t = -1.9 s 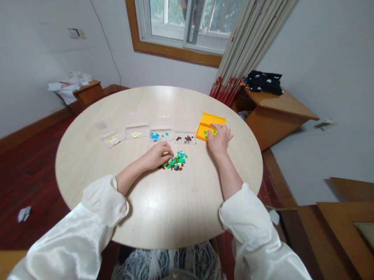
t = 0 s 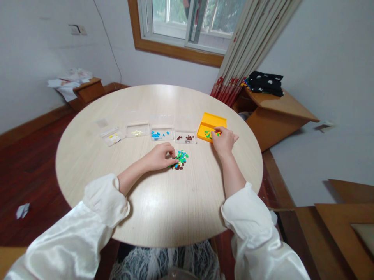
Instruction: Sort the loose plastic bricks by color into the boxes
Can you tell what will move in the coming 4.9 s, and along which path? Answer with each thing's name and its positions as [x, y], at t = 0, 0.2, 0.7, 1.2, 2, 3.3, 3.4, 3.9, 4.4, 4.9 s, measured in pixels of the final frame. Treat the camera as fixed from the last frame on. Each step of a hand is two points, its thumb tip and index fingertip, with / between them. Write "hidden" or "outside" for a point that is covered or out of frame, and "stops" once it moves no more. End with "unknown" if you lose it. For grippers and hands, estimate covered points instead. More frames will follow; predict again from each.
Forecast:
small green brick: hidden hidden [174, 146] [175, 148] [213, 131] hidden hidden hidden hidden hidden
wide green brick: hidden hidden hidden hidden [171, 162] [172, 142] [172, 142] [181, 135] [212, 135] [206, 133]
left hand: [177, 161]/[173, 160] [176, 160]/[174, 162] [174, 148]/[172, 149] [175, 149]/[170, 151] [172, 166]/[173, 164] [173, 143]/[172, 140] [173, 143]/[173, 140] [172, 140]/[170, 138] [178, 153]/[177, 155] [178, 154]/[177, 158]
right hand: [214, 131]/[212, 131] [213, 131]/[212, 130] [188, 137]/[184, 137] [177, 146]/[174, 147] [214, 130]/[212, 129] [173, 144]/[170, 145] [173, 144]/[171, 144] [183, 136]/[181, 141] [215, 127]/[214, 132] [209, 129]/[206, 132]

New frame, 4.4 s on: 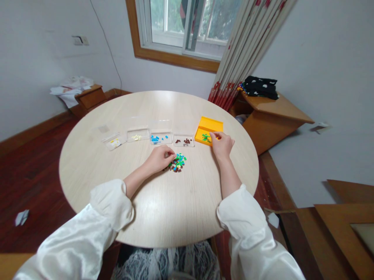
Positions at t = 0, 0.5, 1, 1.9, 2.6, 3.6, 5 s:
small green brick: hidden hidden [174, 151] [172, 150] [171, 148] [214, 136] hidden
left hand: [176, 156]/[175, 158] [177, 157]/[176, 161] [176, 151]/[174, 153] [173, 147]/[172, 157] [171, 141]/[169, 155] [169, 141]/[168, 154] [170, 153]/[172, 156]
right hand: [211, 131]/[211, 135] [206, 132]/[203, 135] [180, 145]/[176, 147] [173, 151]/[172, 152] [175, 147]/[173, 149] [209, 132]/[206, 133] [186, 156]/[185, 159]

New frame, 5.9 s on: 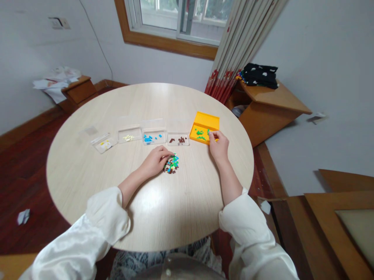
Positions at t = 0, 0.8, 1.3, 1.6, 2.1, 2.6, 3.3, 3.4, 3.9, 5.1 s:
small green brick: hidden hidden [170, 155] [169, 152] [171, 152] [171, 153] [210, 130] [209, 131] hidden hidden
left hand: [168, 156]/[175, 157] [173, 160]/[175, 161] [169, 155]/[170, 156] [166, 152]/[168, 152] [168, 153]/[168, 153] [169, 153]/[168, 153] [165, 151]/[165, 151] [164, 150]/[164, 151] [167, 154]/[166, 159] [168, 157]/[171, 159]
right hand: [209, 132]/[208, 137] [206, 134]/[205, 134] [204, 134]/[201, 135] [188, 141]/[185, 141] [171, 152]/[169, 152] [171, 152]/[170, 154] [210, 132]/[209, 129] [210, 132]/[208, 129] [175, 155]/[171, 154] [178, 151]/[176, 151]

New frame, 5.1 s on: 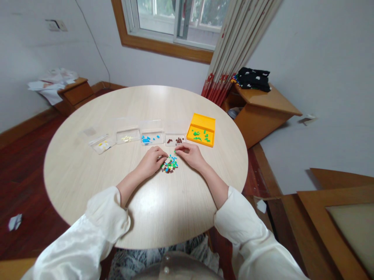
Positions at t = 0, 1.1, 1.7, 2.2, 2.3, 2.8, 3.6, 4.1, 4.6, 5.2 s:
small green brick: [175, 151] [208, 134] hidden hidden hidden hidden hidden hidden hidden hidden
left hand: [166, 157]/[168, 159] [164, 156]/[168, 157] [162, 157]/[167, 158] [163, 159]/[166, 161] [164, 159]/[166, 161] [159, 143]/[157, 152] [160, 144]/[159, 147] [160, 143]/[158, 148] [162, 147]/[159, 148] [164, 151]/[159, 150]
right hand: [176, 151]/[174, 151] [208, 134]/[207, 133] [171, 158]/[168, 159] [172, 157]/[169, 159] [172, 157]/[170, 159] [178, 147]/[177, 151] [178, 146]/[177, 149] [177, 146]/[177, 150] stops

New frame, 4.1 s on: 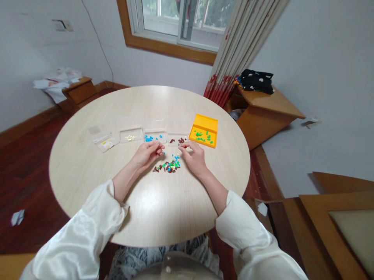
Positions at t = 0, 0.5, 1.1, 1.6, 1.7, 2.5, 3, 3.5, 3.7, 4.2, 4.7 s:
left hand: [163, 143]/[161, 147] [165, 147]/[161, 148] [166, 151]/[161, 150] [167, 151]/[160, 151] [167, 151]/[162, 150] [163, 144]/[164, 148] [162, 142]/[161, 148] [162, 143]/[162, 148] [165, 147]/[161, 150] [167, 150]/[161, 150] [165, 146]/[163, 151]

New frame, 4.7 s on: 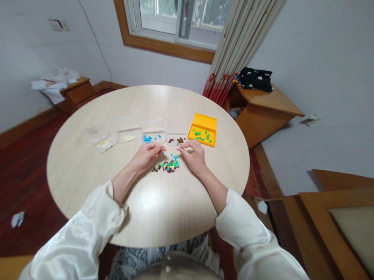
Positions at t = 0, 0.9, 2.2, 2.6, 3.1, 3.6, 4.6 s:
small green brick: [164, 152] [163, 153] [173, 145] [207, 130] [207, 135] hidden hidden
small cream brick: [163, 149] [162, 149] [162, 148] [154, 143] [144, 136] [131, 135] [125, 134]
left hand: [164, 146]/[162, 151] [164, 146]/[159, 151] [166, 142]/[168, 154] [158, 136]/[164, 147] [145, 132]/[147, 147] [132, 133]/[130, 147] [124, 129]/[126, 144]
right hand: [177, 147]/[180, 150] [177, 148]/[180, 150] [177, 143]/[175, 145] [209, 128]/[207, 128] [203, 130]/[198, 131] [164, 157]/[161, 155] [162, 138]/[156, 137]

